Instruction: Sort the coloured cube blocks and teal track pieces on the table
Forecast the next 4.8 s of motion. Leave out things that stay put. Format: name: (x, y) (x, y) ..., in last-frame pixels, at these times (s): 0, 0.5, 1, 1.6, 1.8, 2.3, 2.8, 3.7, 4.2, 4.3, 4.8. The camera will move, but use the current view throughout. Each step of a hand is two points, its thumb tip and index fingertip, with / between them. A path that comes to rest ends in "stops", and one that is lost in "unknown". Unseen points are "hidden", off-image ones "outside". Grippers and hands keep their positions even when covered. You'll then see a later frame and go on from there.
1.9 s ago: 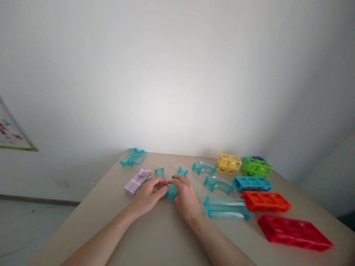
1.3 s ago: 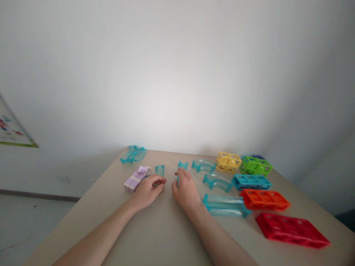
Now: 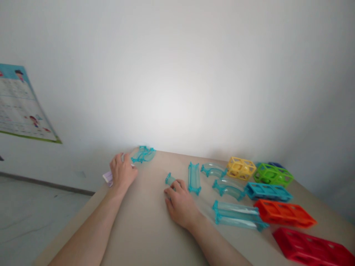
straight teal track piece: (194, 178) (194, 178) (194, 178) (194, 178) (194, 178) (194, 178) (194, 178) (195, 165) (195, 162) stops
curved teal track piece: (172, 180) (170, 184) (169, 184) (166, 192) (165, 195) (161, 216) (171, 197) (182, 184) stops
curved teal track piece: (149, 155) (153, 153) (153, 154) (166, 161) (171, 164) (174, 166) (173, 167) (168, 171) (164, 175) (166, 178) (172, 178)
wavy teal track piece: (140, 157) (148, 157) (147, 157) (156, 162) (157, 164) (151, 165) stops
wavy teal track piece: (143, 151) (136, 154) (135, 154) (148, 158) (150, 154) (155, 161) stops
left hand: (131, 165)/(129, 154) (148, 167)/(145, 156) (153, 171)/(152, 154) (155, 169)/(152, 174) (146, 173)/(157, 163) (168, 183)/(176, 170) (169, 183)/(177, 175) (164, 182)/(167, 183) (166, 176)/(166, 169) (165, 177)/(168, 171) (173, 181)/(171, 184)
right hand: (169, 198)/(165, 194) (172, 199)/(164, 195) (170, 200)/(163, 197) (172, 202)/(165, 186) (171, 202)/(166, 187) (167, 227)/(159, 208) (177, 205)/(174, 199) (184, 185)/(186, 180) (183, 183)/(184, 180) (179, 182)/(181, 182) (183, 172)/(180, 181)

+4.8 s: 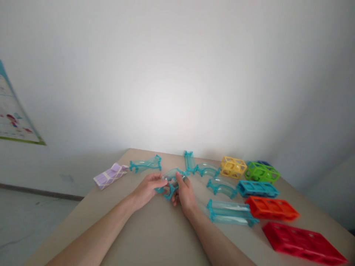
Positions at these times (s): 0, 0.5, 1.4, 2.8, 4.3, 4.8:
curved teal track piece: (176, 186) (180, 179) (171, 182) (176, 183) (191, 194) (191, 194)
curved teal track piece: (167, 178) (162, 175) (166, 181) (171, 182) (189, 191) (189, 191)
wavy teal track piece: (144, 166) (144, 166) (144, 166) (144, 166) (148, 191) outside
wavy teal track piece: (151, 163) (151, 163) (151, 163) (151, 163) (154, 180) (163, 222)
left hand: (168, 182)/(166, 185) (165, 179)/(162, 179) (168, 182)/(167, 181) (172, 203)/(173, 188) (151, 187)/(153, 183) (157, 218)/(161, 207)
right hand: (178, 172)/(175, 181) (174, 173)/(176, 185) (171, 180)/(175, 184) (180, 176)/(181, 178) (157, 197)/(155, 191) (157, 206)/(162, 199)

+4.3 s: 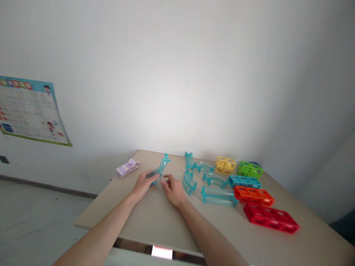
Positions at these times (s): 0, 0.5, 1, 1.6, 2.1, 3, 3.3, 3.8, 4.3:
wavy teal track piece: (159, 171) (160, 189) (162, 199) (161, 195) (161, 170) (161, 169) (160, 169) (156, 174) (156, 173)
wavy teal track piece: (163, 166) (169, 185) (175, 195) (173, 191) (166, 169) (171, 165) (169, 166) (165, 170) (165, 170)
left hand: (159, 175)/(160, 174) (164, 192)/(167, 188) (165, 203)/(167, 199) (163, 194)/(165, 198) (162, 162)/(164, 172) (165, 160)/(164, 167) (165, 159)/(163, 166) (159, 157)/(160, 164) (160, 156)/(159, 163)
right hand: (163, 182)/(162, 179) (164, 186)/(167, 184) (169, 196)/(169, 192) (168, 193)/(168, 189) (164, 171)/(165, 168) (168, 171)/(168, 168) (166, 172)/(166, 169) (165, 173)/(163, 173) (164, 174)/(163, 175)

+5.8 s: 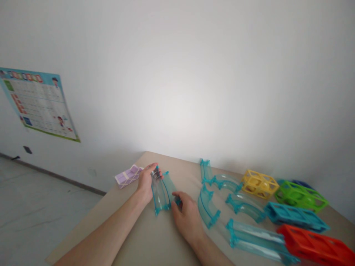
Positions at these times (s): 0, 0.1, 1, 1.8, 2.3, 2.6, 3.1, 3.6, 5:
purple and white snake puzzle: (129, 176) (129, 176) (129, 176) (129, 176) (129, 176) (129, 176) (129, 176) (134, 172) (174, 183)
wavy teal track piece: (158, 192) (158, 192) (158, 189) (167, 178) (175, 175) (182, 171) (184, 166) (182, 164) (182, 164)
wavy teal track piece: (169, 189) (169, 189) (168, 184) (180, 180) (182, 177) (188, 174) (190, 168) stops
left hand: (158, 165)/(157, 164) (158, 164)/(157, 166) (161, 164)/(157, 164) (176, 184)/(177, 172) (173, 187)/(180, 183) (179, 182)/(184, 182) (184, 179)/(187, 174) (149, 172)/(144, 165) (176, 180)/(178, 180)
right hand: (176, 202)/(172, 195) (178, 202)/(173, 194) (180, 200)/(173, 195) (191, 189)/(187, 181) (182, 195)/(180, 188) (175, 198)/(172, 191) (175, 199)/(171, 192) (176, 200)/(172, 193) (177, 191)/(174, 189)

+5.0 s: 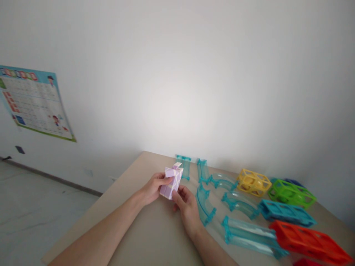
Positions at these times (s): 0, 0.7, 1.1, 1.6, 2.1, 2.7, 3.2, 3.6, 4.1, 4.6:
purple and white snake puzzle: (171, 182) (177, 184) (175, 187) (171, 195) (169, 189) (169, 192) (169, 191) (165, 196) (165, 193) (166, 191)
left hand: (174, 179)/(175, 180) (179, 179)/(180, 186) (174, 174)/(176, 184) (174, 178)/(174, 181) (170, 169)/(172, 179) (172, 174)/(176, 180) (174, 172)/(177, 179) (171, 183)/(176, 189) (173, 180)/(174, 184) (172, 173)/(169, 171)
right hand: (174, 189)/(171, 188) (173, 190)/(174, 191) (171, 196)/(175, 191) (168, 195)/(163, 207) (161, 201)/(167, 206) (168, 195)/(164, 206) (167, 193)/(164, 205) (169, 201)/(162, 216) (169, 196)/(161, 208) (166, 193)/(166, 207)

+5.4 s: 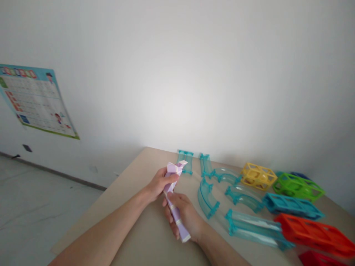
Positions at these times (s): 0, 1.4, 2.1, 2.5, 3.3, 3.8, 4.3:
purple and white snake puzzle: (171, 192) (174, 195) (177, 192) (175, 201) (175, 198) (173, 199) (178, 194)
left hand: (179, 177)/(177, 179) (175, 169)/(175, 162) (169, 169)/(171, 172) (166, 169)/(169, 174) (171, 177)/(175, 183) (166, 174)/(170, 182) (171, 168)/(176, 181)
right hand: (170, 191)/(161, 202) (169, 190)/(172, 206) (177, 189)/(174, 210) (178, 193)/(180, 216) (170, 189)/(170, 206) (170, 192)/(169, 204) (183, 180)/(172, 192)

